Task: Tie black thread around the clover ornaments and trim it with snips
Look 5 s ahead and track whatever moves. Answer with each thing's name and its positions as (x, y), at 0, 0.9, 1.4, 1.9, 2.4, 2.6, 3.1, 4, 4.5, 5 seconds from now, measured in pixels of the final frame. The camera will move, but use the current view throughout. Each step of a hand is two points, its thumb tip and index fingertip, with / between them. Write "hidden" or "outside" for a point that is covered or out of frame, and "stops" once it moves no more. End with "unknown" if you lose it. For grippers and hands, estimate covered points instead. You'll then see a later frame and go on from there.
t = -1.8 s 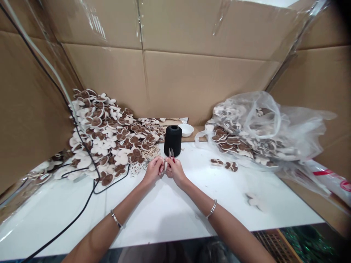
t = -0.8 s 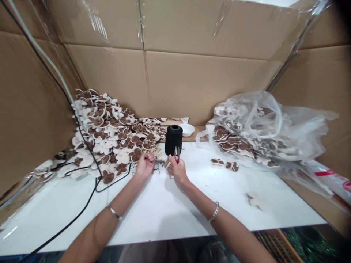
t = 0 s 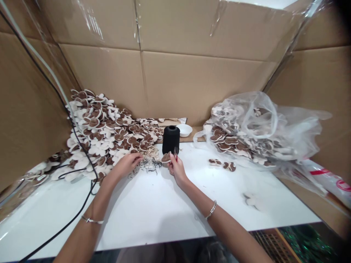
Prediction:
red-handled thread snips: (175, 154) (168, 158) (170, 158) (174, 157) (174, 157) (175, 157) (168, 161) (178, 154) (174, 155) (174, 154)
brown and white bunny-shaped fabric ornament: (166, 159) (159, 158) (160, 158) (163, 159) (161, 159) (163, 159) (161, 165) (167, 156) (163, 162) (165, 183)
left hand: (143, 159)/(143, 162) (158, 162)/(156, 153) (157, 161)/(156, 154) (156, 163)/(161, 162) (156, 161)/(157, 162) (155, 158)/(156, 160) (156, 157)/(155, 159) (161, 164)/(161, 170) (157, 159)/(157, 159) (165, 169)/(164, 170)
right hand: (170, 154)/(171, 160) (162, 161)/(163, 163) (163, 161)/(164, 159) (164, 161)/(167, 153) (163, 161)/(166, 155) (166, 159)/(167, 157) (164, 158)/(161, 163) (169, 155)/(172, 158) (167, 158)/(168, 161) (168, 159)/(168, 160)

